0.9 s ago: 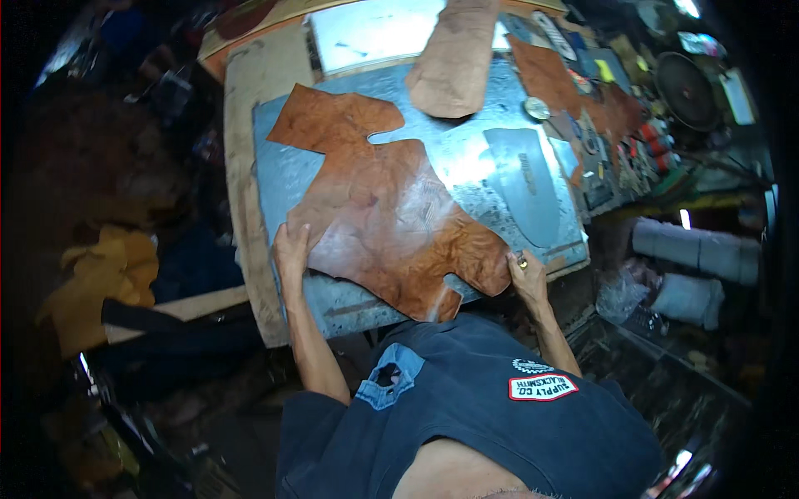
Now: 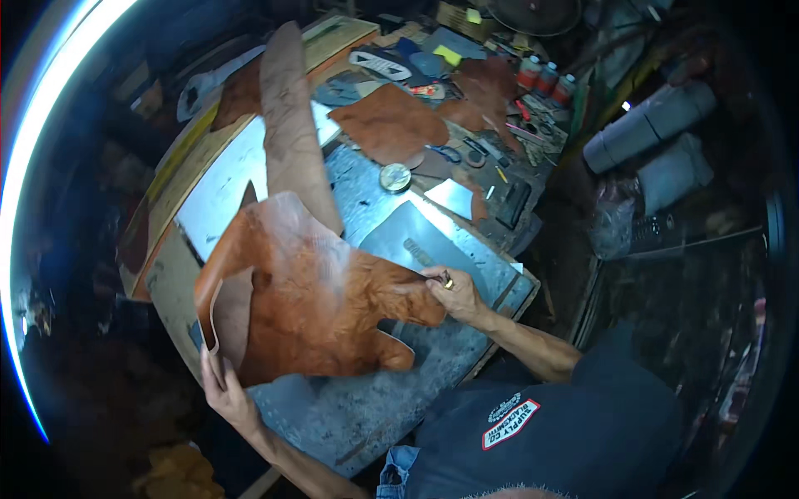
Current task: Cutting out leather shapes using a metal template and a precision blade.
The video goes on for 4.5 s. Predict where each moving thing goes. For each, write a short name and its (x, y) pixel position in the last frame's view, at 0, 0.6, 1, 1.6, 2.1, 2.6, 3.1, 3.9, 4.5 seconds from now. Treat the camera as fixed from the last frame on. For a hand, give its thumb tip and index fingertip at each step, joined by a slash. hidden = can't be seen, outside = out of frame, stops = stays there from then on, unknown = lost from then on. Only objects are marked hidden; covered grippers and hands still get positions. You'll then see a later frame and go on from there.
irregular brown leather piece: (306, 293) (389, 43) (398, 73) stops
large brown leather hide: (290, 131) (290, 131) (284, 153) (258, 222) (315, 240) (340, 230) (362, 230) (376, 214) (385, 210)
slim silver pen-like tool: hidden (465, 95) (454, 112) hidden hidden (414, 336) (447, 316) hidden hidden
left hand: (223, 362)/(204, 342) (339, 156)/(312, 123) (316, 252)/(300, 230) (278, 444)/(271, 425) (415, 425)/(417, 410) (462, 405)/(459, 393) (438, 347)/(414, 321) (398, 275)/(413, 268) (274, 243)/(264, 237)
right hand: (431, 281)/(423, 274) (453, 77)/(453, 71) (444, 95)/(443, 92) (387, 315)/(379, 310) (379, 345)/(386, 308) (418, 344)/(407, 324) (437, 324)/(443, 302) (466, 315)/(465, 309) (519, 296)/(512, 280)

